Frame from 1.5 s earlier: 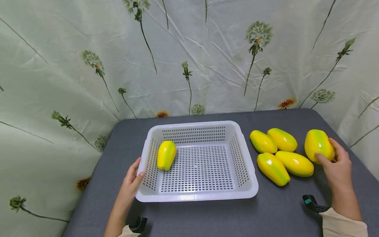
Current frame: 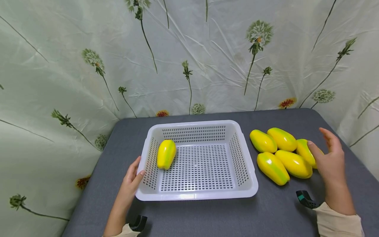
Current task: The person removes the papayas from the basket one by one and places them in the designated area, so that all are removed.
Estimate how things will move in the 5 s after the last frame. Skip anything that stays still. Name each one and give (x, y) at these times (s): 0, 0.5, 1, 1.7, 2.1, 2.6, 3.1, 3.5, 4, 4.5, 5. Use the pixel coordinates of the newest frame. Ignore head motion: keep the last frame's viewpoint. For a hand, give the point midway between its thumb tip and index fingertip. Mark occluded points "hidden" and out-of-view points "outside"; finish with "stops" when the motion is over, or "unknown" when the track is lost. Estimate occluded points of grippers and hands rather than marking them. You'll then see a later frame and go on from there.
yellow papaya with green streak: (166, 154) (166, 154) (166, 154) (166, 154) (166, 154) (166, 155) (166, 156) (164, 156) (172, 151) (192, 149) (212, 146)
right hand: (318, 136) (283, 114) (219, 118) (166, 143) (162, 148) (161, 150) (162, 151) (160, 151) (170, 145) (193, 143) (212, 140)

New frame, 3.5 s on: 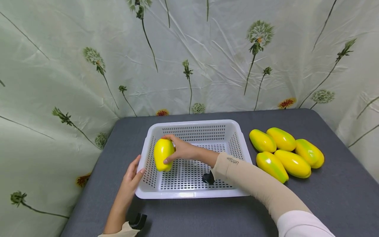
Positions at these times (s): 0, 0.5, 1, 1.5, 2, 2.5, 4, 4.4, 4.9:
yellow papaya with green streak: (164, 155) (172, 150) (192, 148) (211, 145) (231, 145) (264, 150) (314, 187) (308, 187) (311, 192)
right hand: (160, 150) (170, 144) (193, 142) (212, 139) (235, 140) (270, 147) (325, 183) (318, 182) (321, 179)

